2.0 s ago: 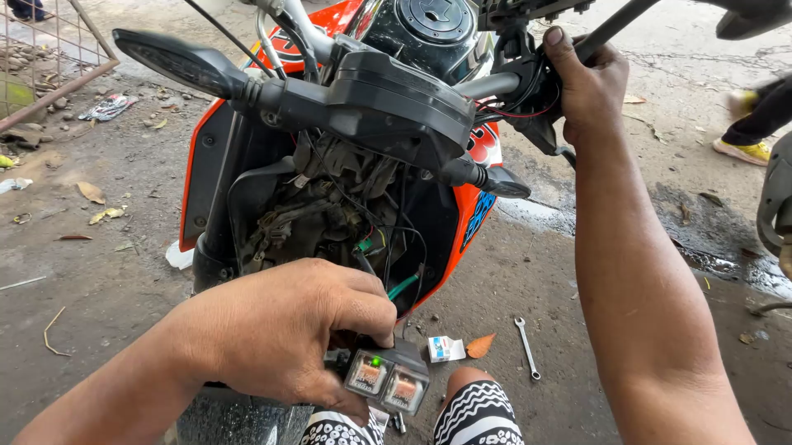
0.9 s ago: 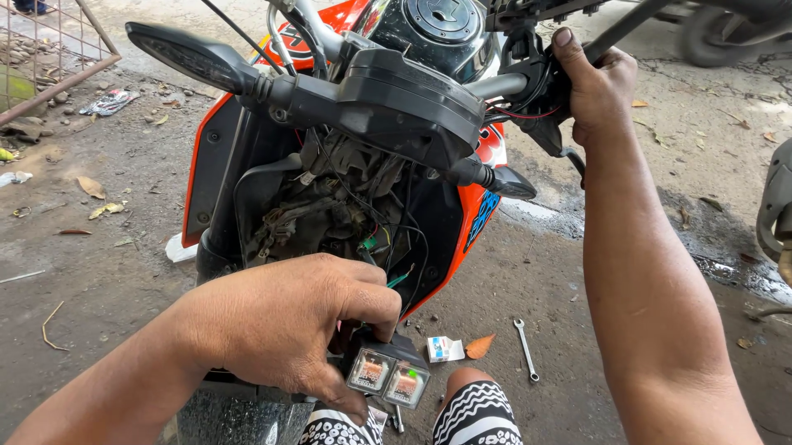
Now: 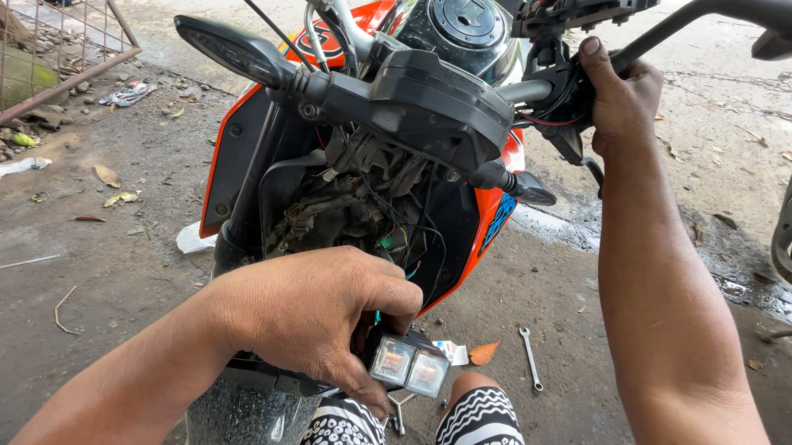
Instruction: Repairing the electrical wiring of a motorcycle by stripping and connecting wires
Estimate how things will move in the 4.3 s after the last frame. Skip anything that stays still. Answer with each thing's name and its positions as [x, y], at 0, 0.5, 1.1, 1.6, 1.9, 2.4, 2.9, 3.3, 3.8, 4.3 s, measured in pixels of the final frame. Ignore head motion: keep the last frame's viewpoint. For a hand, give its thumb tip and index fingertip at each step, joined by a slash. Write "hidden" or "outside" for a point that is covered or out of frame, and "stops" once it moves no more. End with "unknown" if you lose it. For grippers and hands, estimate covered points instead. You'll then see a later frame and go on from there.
dual relay module with clear covers: [411, 363] [410, 364] [410, 363] [396, 328] [362, 270] [319, 266] [296, 293] [296, 293] hidden hidden
green wire: [437, 276] [437, 276] [437, 276] [437, 276] [437, 276] [370, 266] [359, 267] [359, 258] [363, 255] [368, 252]
left hand: [382, 416]/[390, 340] [384, 419]/[391, 339] [389, 420]/[388, 341] [365, 350]/[386, 318] [345, 302]/[375, 265] [335, 285]/[354, 255] [358, 274]/[369, 267] [359, 260]/[363, 258] stops
right hand: [588, 39]/[588, 66] [588, 38]/[589, 68] [590, 40]/[599, 58] [589, 39]/[590, 63] [590, 37]/[587, 63] [470, 5]/[482, 39] [395, 28]/[402, 45] [413, 56]/[419, 57] [416, 67]/[410, 56] [409, 68]/[407, 63]

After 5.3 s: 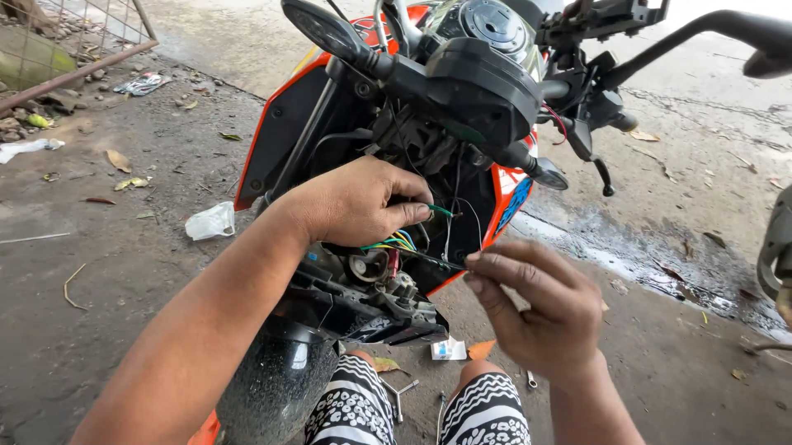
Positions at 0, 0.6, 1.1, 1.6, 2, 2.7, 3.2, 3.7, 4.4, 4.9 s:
green wire: [438, 210] [459, 216] [454, 217] [453, 221] [456, 219] [450, 216] [451, 220] [445, 219] [437, 214] [434, 216]
left hand: [423, 215]/[421, 221] [441, 214]/[452, 218] [438, 219]/[449, 221] [438, 219]/[451, 223] [437, 221]/[446, 224] [437, 220]/[451, 225] [418, 229]/[420, 227] [418, 224]/[417, 226] [421, 215]/[420, 224] [424, 216]/[427, 227]
right hand: [472, 273]/[473, 264] [468, 221]/[466, 219] [460, 222]/[454, 225] [463, 224]/[457, 223] [466, 225]/[458, 228] [458, 219]/[462, 222] [522, 13]/[465, 74] [558, 79]/[546, 88] [480, 274]/[478, 290] [450, 212]/[454, 211]

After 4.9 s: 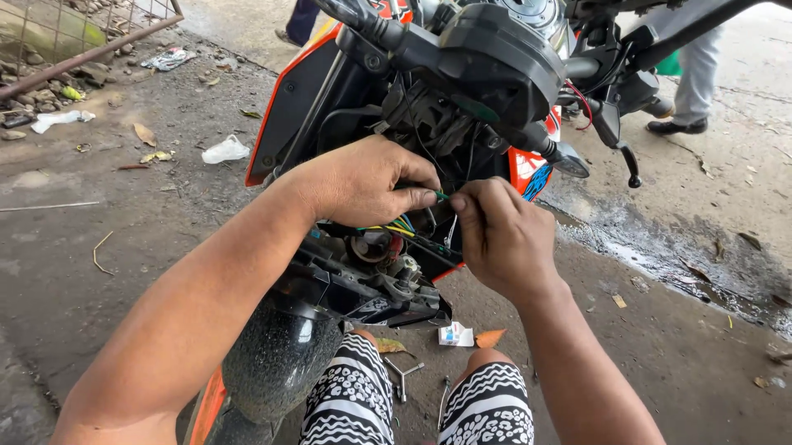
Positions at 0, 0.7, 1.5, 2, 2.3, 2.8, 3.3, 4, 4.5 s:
left hand: [433, 197]/[436, 208] [434, 199]/[438, 209] [432, 198]/[437, 208] [430, 194]/[433, 205] [428, 194]/[431, 204] [426, 192]/[434, 201] [428, 193]/[441, 202] [445, 191]/[456, 196] [432, 192]/[446, 196]
right hand: [460, 193]/[465, 192] [475, 263]/[475, 257] [468, 266]/[474, 267] [475, 274]/[473, 264] [458, 262]/[464, 255] [459, 267]/[464, 261] [488, 252]/[483, 216] [459, 204]/[462, 175] [524, 159]/[521, 188]

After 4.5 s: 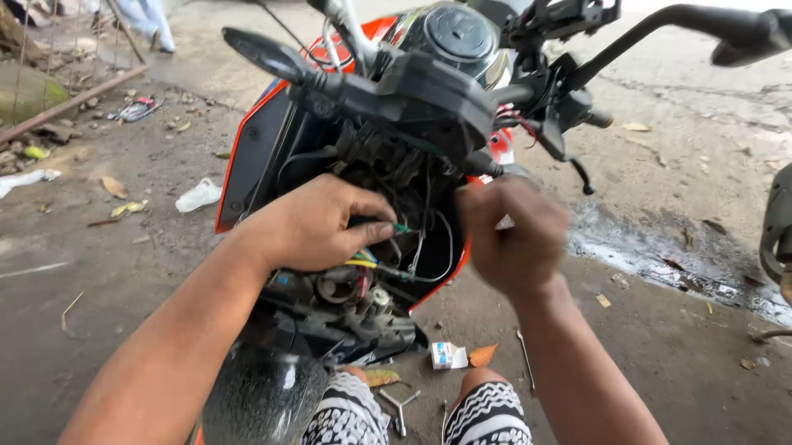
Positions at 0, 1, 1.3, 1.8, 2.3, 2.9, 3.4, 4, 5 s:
green wire: [401, 229] [395, 225] [401, 215] [404, 216] [399, 220] [405, 214] [401, 212] [396, 202] [384, 212]
test bulb socket with blue and white wires: hidden hidden hidden hidden hidden [753, 436] outside [424, 249] [394, 254]
left hand: [388, 227]/[403, 229] [385, 226]/[382, 229] [388, 222]/[387, 224] [392, 222]/[395, 225] [388, 227]/[389, 227] [393, 223]/[391, 227] [392, 219]/[396, 219] [387, 207]/[404, 213] [394, 221]/[405, 222]
right hand: [465, 189]/[468, 216] [421, 101]/[388, 88] [403, 178]/[390, 141] [428, 247]/[429, 206] outside/[573, 439] outside outside [425, 261]/[424, 255] [395, 251]/[390, 240]

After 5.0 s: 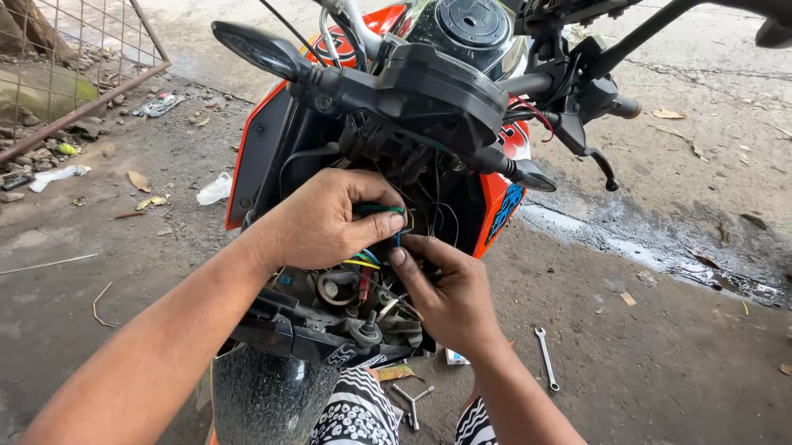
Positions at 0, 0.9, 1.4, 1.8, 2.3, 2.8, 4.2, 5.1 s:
green wire: [389, 210] [385, 212] [385, 218] [386, 211] [378, 198] [372, 197] hidden hidden
test bulb socket with blue and white wires: [400, 253] [393, 294] [391, 298] [391, 292] [396, 289] [404, 296] [411, 226] [426, 242]
left hand: [400, 219]/[411, 220] [406, 220]/[411, 221] [409, 224]/[408, 228] [405, 224]/[416, 218] [394, 208]/[399, 202] [397, 210]/[407, 204] [376, 195]/[376, 199] [383, 199]/[385, 202]
right hand: [401, 250]/[396, 238] [414, 216]/[419, 213] [427, 227]/[415, 216] [416, 216]/[417, 216] [430, 347]/[435, 304] [454, 327]/[444, 302] [416, 177]/[420, 169] [436, 188]/[436, 186]

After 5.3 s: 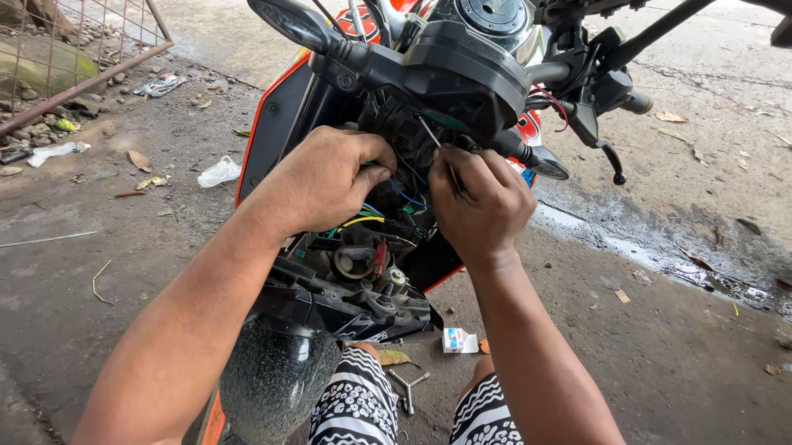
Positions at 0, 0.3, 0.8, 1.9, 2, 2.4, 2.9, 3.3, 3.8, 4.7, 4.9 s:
test bulb socket with blue and white wires: [427, 201] [421, 195] [422, 194] [406, 187] [404, 184] [401, 184] [401, 182] [447, 178] [456, 180] stops
left hand: [390, 167]/[392, 174] [387, 168]/[390, 173] [385, 171]/[391, 168] [383, 175]/[391, 172] [384, 175]/[391, 172] [385, 177]/[391, 174] [385, 177]/[392, 174] [383, 177]/[393, 174] [383, 177]/[390, 172] [397, 185]/[401, 183] [397, 185]/[401, 182]
right hand: [443, 154]/[442, 158] [440, 148]/[437, 151] [438, 145]/[436, 149] [422, 134]/[423, 141] [419, 136]/[420, 143] [424, 137]/[421, 139] [419, 130]/[421, 128] [466, 168]/[472, 158] [611, 87]/[632, 61] [599, 28]/[610, 44] [601, 29]/[613, 43]

